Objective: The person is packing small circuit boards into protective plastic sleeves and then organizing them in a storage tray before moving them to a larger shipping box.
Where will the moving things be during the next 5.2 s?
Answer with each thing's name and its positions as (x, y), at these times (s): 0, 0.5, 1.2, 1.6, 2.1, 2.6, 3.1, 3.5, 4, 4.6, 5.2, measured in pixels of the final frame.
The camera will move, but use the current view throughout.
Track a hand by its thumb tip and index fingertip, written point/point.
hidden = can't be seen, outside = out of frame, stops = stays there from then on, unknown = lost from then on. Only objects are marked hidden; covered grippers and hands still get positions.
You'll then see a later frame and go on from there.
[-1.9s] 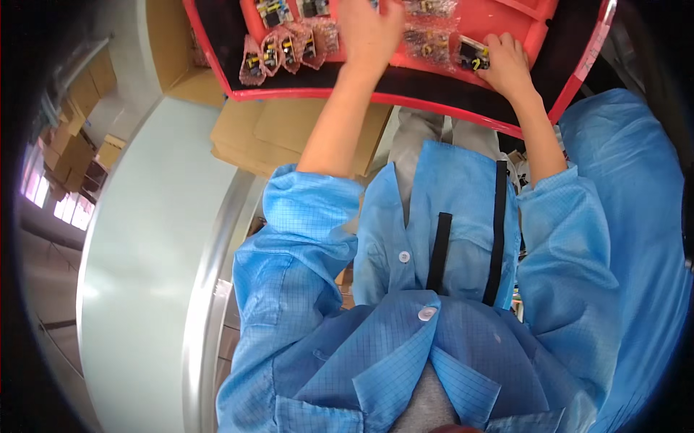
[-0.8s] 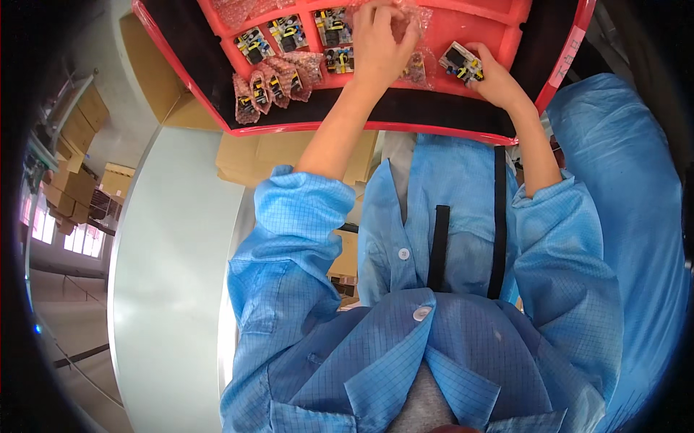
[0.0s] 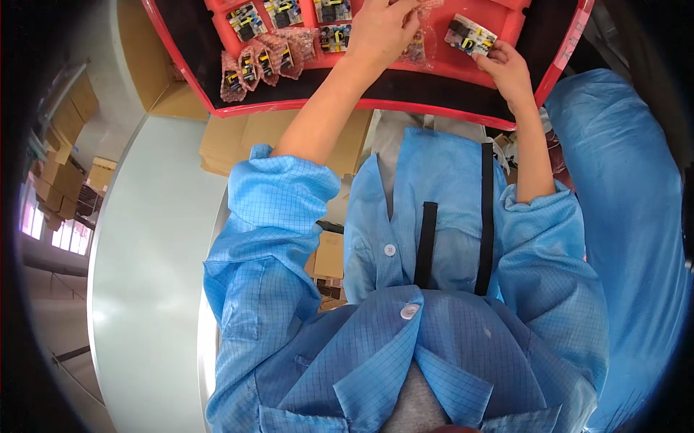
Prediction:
small circuit board: (471, 37) (470, 12) (491, 16) (483, 17) (478, 24) (478, 17) (482, 19) (479, 23) hidden hidden (438, 30)
pink bubble sleeve: (427, 5) hidden hidden hidden hidden hidden hidden hidden hidden hidden (425, 34)
left hand: (417, 15)/(416, 5) outside outside outside outside outside outside outside outside outside (414, 15)/(409, 4)
right hand: (473, 55)/(479, 41) (472, 22)/(482, 3) (489, 23)/(501, 5) (480, 21)/(492, 5) (474, 31)/(490, 10) (479, 23)/(488, 2) (485, 21)/outside (484, 24)/(489, 3) (466, 17)/outside (451, 17)/outside (445, 32)/outside

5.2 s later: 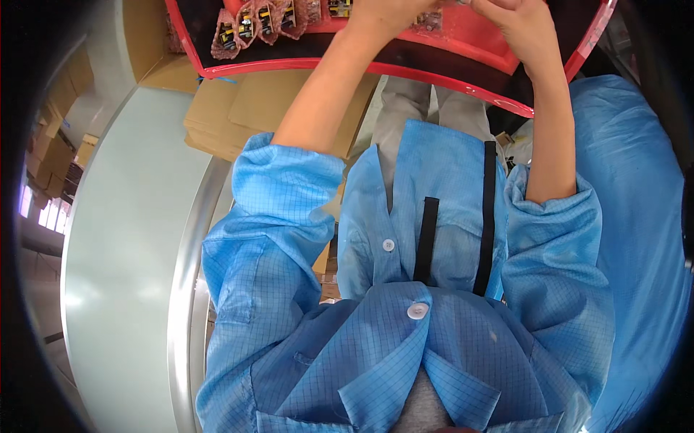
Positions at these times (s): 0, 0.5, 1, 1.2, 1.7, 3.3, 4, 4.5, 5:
small circuit board: (461, 2) (446, 6) (436, 3) (436, 3) (419, 6) (492, 7) outside (517, 9) (517, 9)
pink bubble sleeve: (447, 3) (433, 6) (425, 5) (428, 3) (417, 6) (490, 7) outside (517, 9) (517, 9)
bubble-wrapped circuit board: (427, 21) (427, 21) (427, 21) (427, 21) (427, 21) (439, 15) outside (469, 2) (469, 2)
left hand: outside outside (432, 3)/outside (439, 1)/outside outside (439, 23)/outside (467, 13)/outside outside (314, 23)/(298, 26)
right hand: (469, 3)/outside (454, 6)/outside (439, 3)/outside (467, 15)/outside (429, 3)/outside (497, 22)/outside (482, 16)/outside outside outside

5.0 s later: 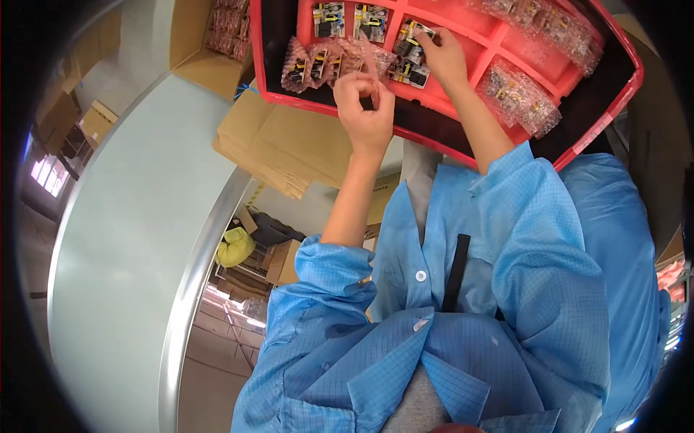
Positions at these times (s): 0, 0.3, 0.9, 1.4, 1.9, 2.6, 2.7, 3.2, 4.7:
small circuit board: (413, 41) (468, 40) (515, 59) (530, 63) (545, 72) (533, 73) (530, 72) (518, 71) (503, 88)
pink bubble sleeve: (369, 60) (424, 45) (466, 35) (479, 38) (478, 48) (497, 58) (495, 60) hidden (484, 79)
left hand: (385, 88)/(374, 88) (424, 75)/(417, 71) (451, 45)/(460, 28) (493, 48)/(480, 47) (463, 28)/(449, 21) (488, 54)/(490, 43) (487, 55)/(489, 45) (484, 50)/(483, 44) (488, 75)/(492, 67)
right hand: (413, 33)/(427, 36) (484, 45)/(484, 43) (523, 75)/(527, 66) (532, 82)/(537, 74) (547, 91)/(550, 84) (538, 91)/(544, 82) (536, 88)/(541, 79) (527, 86)/(529, 75) (503, 94)/(508, 86)

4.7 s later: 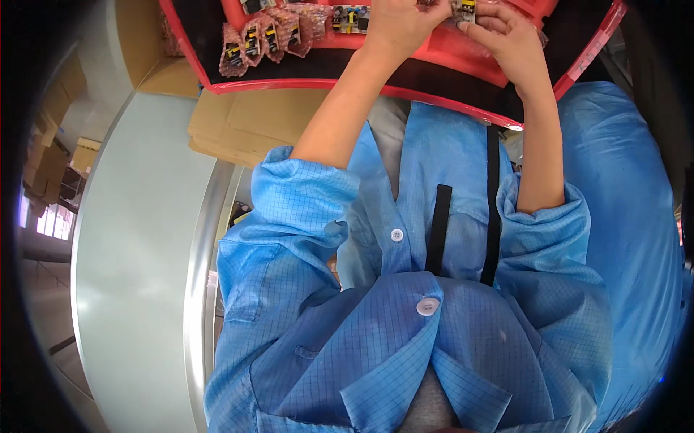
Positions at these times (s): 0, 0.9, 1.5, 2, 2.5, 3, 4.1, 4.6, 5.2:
small circuit board: (462, 10) (414, 34) (409, 25) (402, 36) (414, 47) (420, 27) hidden outside outside
pink bubble sleeve: (439, 5) (399, 29) (403, 26) (402, 36) (414, 47) (420, 27) hidden outside outside
small circuit board: (351, 19) (351, 19) (351, 19) (351, 19) (351, 19) (351, 19) (351, 19) (351, 19) (373, 21)
pink bubble sleeve: hidden hidden hidden hidden hidden hidden (296, 4) (297, 14) outside
left hand: outside (409, 27)/(404, 18) (407, 34)/(405, 30) outside/(399, 0) outside/(414, 15) outside outside (306, 16)/(295, 14) outside
right hand: (466, 18)/(471, 9) (435, 36)/(437, 28) (427, 30)/(425, 24) (421, 39)/(426, 30) (434, 21)/(434, 23) (440, 32)/(437, 27) outside (371, 21)/outside (366, 15)/(372, 2)

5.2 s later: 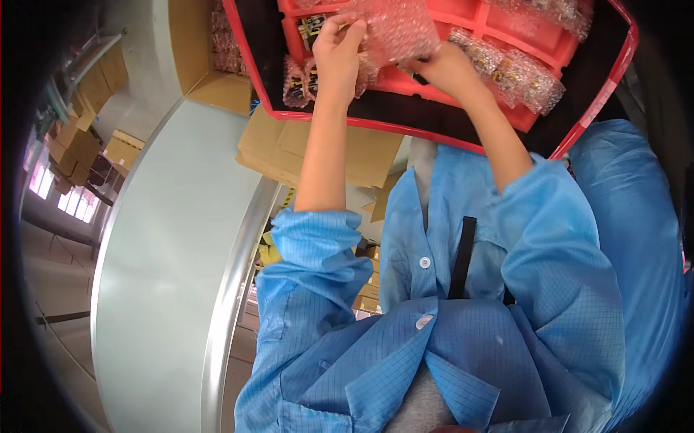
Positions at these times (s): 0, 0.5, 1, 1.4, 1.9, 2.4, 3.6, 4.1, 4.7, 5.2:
small circuit board: (418, 71) (496, 31) (501, 35) (495, 28) (480, 30) (490, 47) (455, 80) (449, 72) (463, 61) (449, 58)
pink bubble sleeve: (397, 29) (434, 9) (413, 9) (448, 19) hidden hidden (447, 76) (448, 70) (463, 61) (449, 58)
left hand: (359, 22)/(360, 21) (424, 13)/outside (440, 19)/(428, 6) (443, 21)/(437, 11) (437, 23)/(437, 17) (458, 39)/(462, 31) (446, 91)/(447, 85) (420, 48)/(425, 44) (443, 50)/(434, 23) (404, 38)/(392, 19)
right hand: (411, 64)/(416, 51) (503, 40)/(506, 36) (508, 49)/(507, 43) (506, 42)/(509, 36) (495, 46)/(497, 35) (502, 56)/(502, 44) (458, 87)/(458, 73) (453, 81)/(453, 63) (491, 90)/(502, 72) (533, 92)/(540, 83)

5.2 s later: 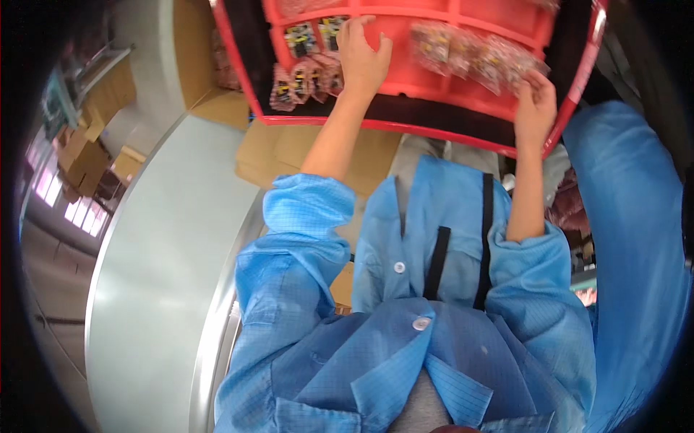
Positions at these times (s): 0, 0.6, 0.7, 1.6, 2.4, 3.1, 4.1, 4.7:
small circuit board: (332, 32) (332, 32) (332, 32) (338, 28) (438, 23) (441, 16) (452, 21) (410, 12)
pink bubble sleeve: hidden hidden hidden hidden hidden outside (356, 3) (362, 12)
left hand: (383, 37)/(370, 20) (294, 95)/(272, 87) (302, 86)/(282, 77) (354, 37)/(317, 26) outside (368, 8)/(361, 1) (378, 17)/(374, 10) (373, 15)/(368, 9)
right hand: (519, 78)/(525, 68) outside outside (401, 12)/(407, 12) (455, 28)/(455, 26) (461, 31)/(460, 21) (465, 39)/(468, 30) (424, 29)/(429, 16)

